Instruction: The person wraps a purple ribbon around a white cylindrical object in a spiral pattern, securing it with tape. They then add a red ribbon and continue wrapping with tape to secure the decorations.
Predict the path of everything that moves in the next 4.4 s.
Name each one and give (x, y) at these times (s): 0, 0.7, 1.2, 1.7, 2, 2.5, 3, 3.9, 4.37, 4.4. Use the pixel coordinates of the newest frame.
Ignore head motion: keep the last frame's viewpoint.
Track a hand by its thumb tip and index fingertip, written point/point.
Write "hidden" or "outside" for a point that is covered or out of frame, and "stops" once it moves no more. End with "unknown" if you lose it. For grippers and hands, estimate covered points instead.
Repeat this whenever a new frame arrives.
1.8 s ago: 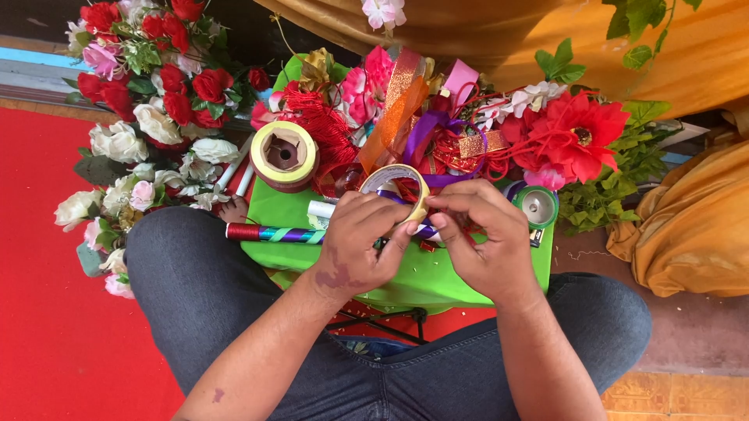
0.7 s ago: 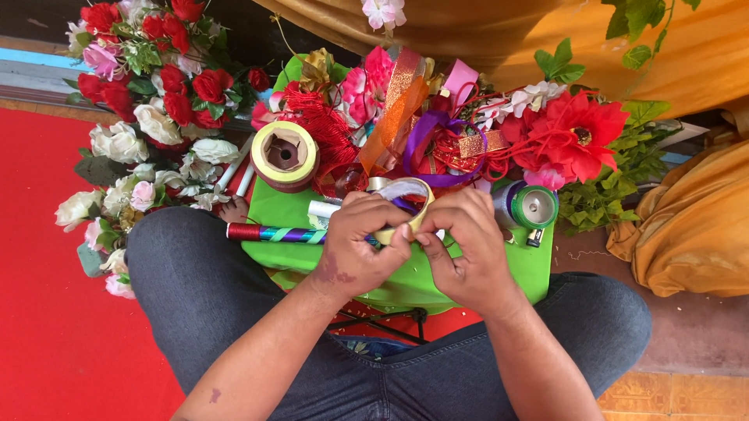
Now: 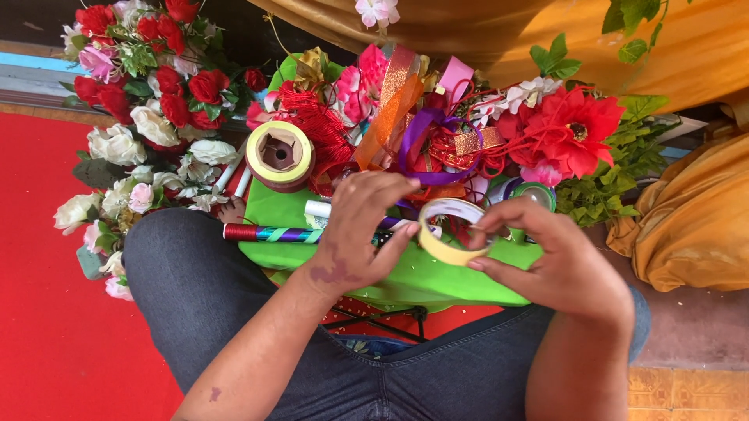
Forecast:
thin yellow masking tape roll: (453, 230) (472, 223) (502, 226) (435, 234) (431, 236) stops
white tube with purple spiral ribbon: (372, 220) (370, 215) (389, 191) (348, 200) (368, 223) (413, 233) (398, 232) (365, 240) stops
left hand: (415, 227)/(416, 185) (414, 229)/(406, 216) (400, 201)/(390, 175) (322, 191)/(345, 174) (349, 200)/(379, 191) (395, 220)/(411, 208) (405, 222)/(411, 206) (416, 224)/(412, 208) (413, 227)/(406, 212) (413, 227)/(405, 212)
right hand: (473, 263)/(480, 227) (492, 256)/(507, 213) (529, 277)/(575, 233) (442, 267)/(439, 251) (425, 270)/(427, 242) (427, 238)/(455, 200) (424, 229)/(452, 194) (434, 216)/(431, 214) (426, 216)/(428, 215) (426, 216)/(428, 215)

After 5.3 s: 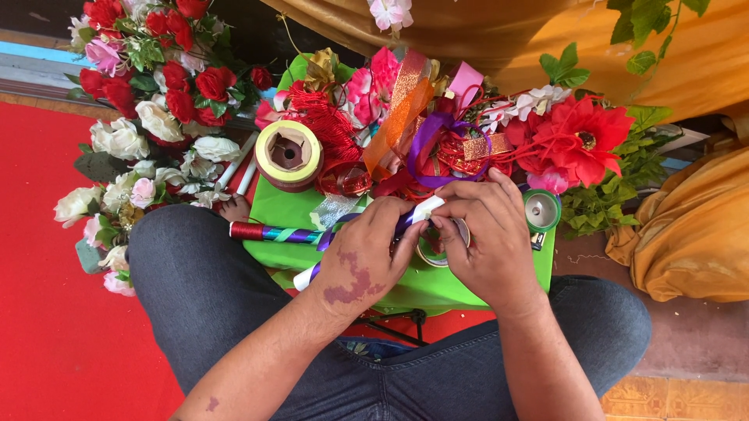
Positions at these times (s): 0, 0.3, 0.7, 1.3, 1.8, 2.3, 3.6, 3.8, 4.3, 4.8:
white tube with purple spiral ribbon: (370, 242) (369, 242) (369, 241) (367, 239) (370, 236) (371, 235) (404, 226) (405, 225) (402, 225) (390, 232)
left hand: (422, 227)/(411, 211) (421, 226)/(410, 210) (422, 226)/(411, 210) (421, 223)/(411, 208) (425, 222)/(413, 204) (426, 226)/(419, 206) (409, 216)/(421, 206) (405, 215)/(414, 208) (408, 207)/(417, 204) (399, 214)/(409, 215)
right hand: (432, 213)/(437, 214) (433, 212)/(437, 213) (433, 212)/(437, 213) (431, 210)/(440, 207) (434, 215)/(437, 209) (434, 213)/(437, 218) (426, 220)/(435, 213) (424, 220)/(431, 222) (413, 230)/(425, 230) (405, 236)/(415, 238)

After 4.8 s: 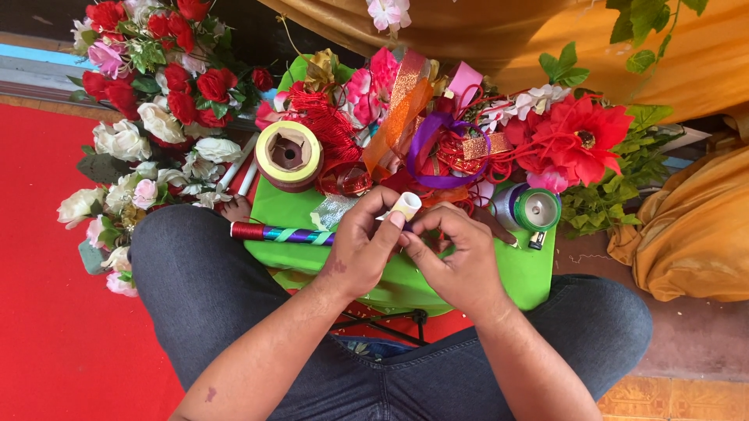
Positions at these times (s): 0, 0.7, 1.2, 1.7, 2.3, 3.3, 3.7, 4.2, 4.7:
white tube with purple spiral ribbon: (389, 232) (391, 246) (395, 249) (405, 236) (423, 212) (423, 208) (418, 210) (425, 203) (422, 188)
left hand: (397, 214)/(408, 214) (396, 202)/(413, 199) (397, 197)/(421, 197) (393, 203)/(432, 194) (425, 229)/(423, 210) (403, 215)/(424, 210) (398, 208)/(430, 204) (428, 236)/(431, 171) (415, 215)/(411, 194)
right hand: (403, 236)/(414, 237) (411, 225)/(416, 225) (398, 236)/(405, 234) (407, 241)/(409, 253) (433, 210)/(441, 205) (418, 220)/(429, 217) (421, 217)/(429, 216) (435, 207)/(426, 207) (434, 203)/(439, 205)

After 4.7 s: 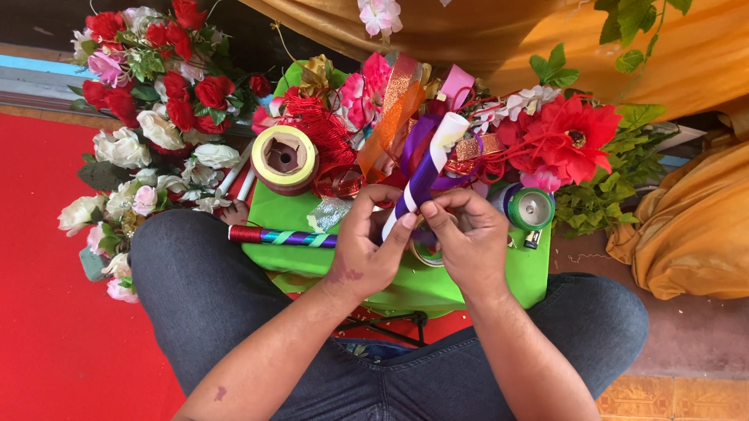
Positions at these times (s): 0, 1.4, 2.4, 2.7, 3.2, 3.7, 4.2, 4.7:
white tube with purple spiral ribbon: (415, 189) (420, 200) (424, 180) (422, 177) (426, 179) (424, 180) (421, 178) (428, 190)
left hand: (409, 216)/(404, 195) (390, 219)/(426, 215) (401, 213)/(407, 195) (397, 213)/(402, 197) (398, 219)/(405, 197) (393, 217)/(406, 197) (394, 210)/(406, 190) (386, 212)/(413, 201)
right hand: (428, 204)/(433, 206) (417, 218)/(425, 195) (420, 207)/(425, 214) (414, 214)/(417, 217) (394, 224)/(402, 228) (408, 221)/(414, 224) (416, 226)/(424, 228) (403, 235)/(397, 226)

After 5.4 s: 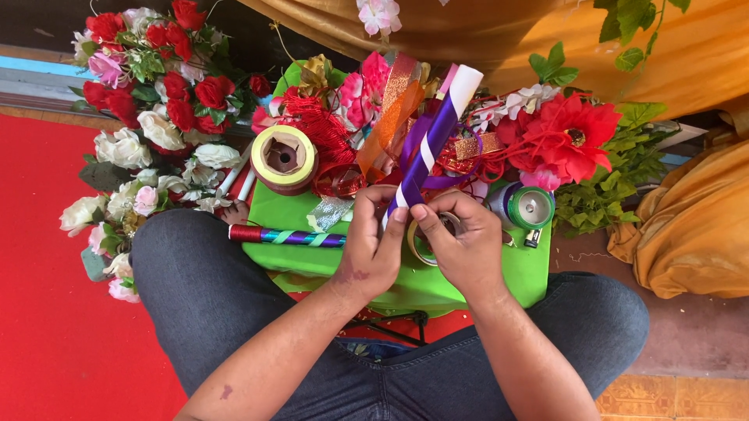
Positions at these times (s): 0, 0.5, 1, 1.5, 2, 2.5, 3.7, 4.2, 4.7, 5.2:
left hand: (401, 211)/(401, 194) (397, 217)/(401, 201) (396, 218)/(406, 201) (394, 214)/(397, 198) (396, 214)/(400, 198) (398, 220)/(409, 201) (387, 204)/(392, 201) stops
right hand: (416, 206)/(422, 216) (417, 210)/(422, 216) (414, 214)/(424, 220) (412, 217)/(424, 230) (421, 213)/(430, 228) (417, 221)/(425, 226) (404, 219)/(410, 226) (405, 221)/(412, 229) stops

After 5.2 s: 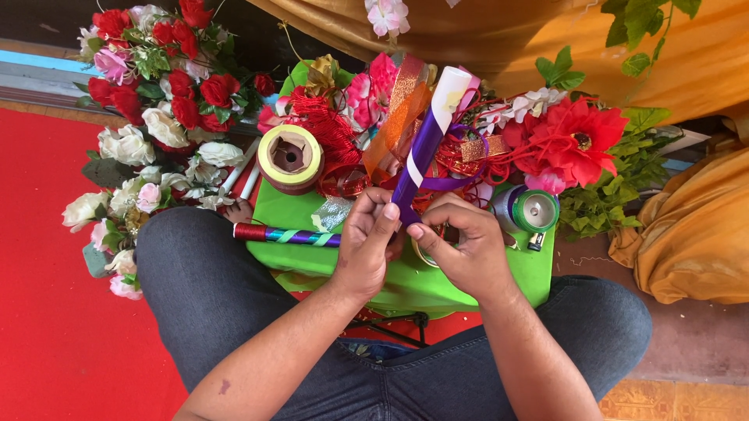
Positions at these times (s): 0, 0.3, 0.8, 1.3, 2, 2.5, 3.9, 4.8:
white tube with purple spiral ribbon: (421, 154) (428, 164) (421, 168) (416, 161) (366, 152) (369, 162) (340, 183) (330, 186)
left hand: (393, 204)/(393, 202) (394, 204)/(407, 203) (380, 197)/(427, 206) (420, 217)/(418, 191) (399, 196)/(405, 175) (400, 204)/(407, 180) (397, 215)/(367, 154) (408, 210)/(396, 188)
right hand: (411, 223)/(421, 232) (410, 226)/(423, 229) (402, 236)/(405, 230) (417, 218)/(429, 212) (420, 222)/(425, 220) (426, 218)/(431, 212) (422, 215)/(425, 204) (432, 210)/(425, 194)

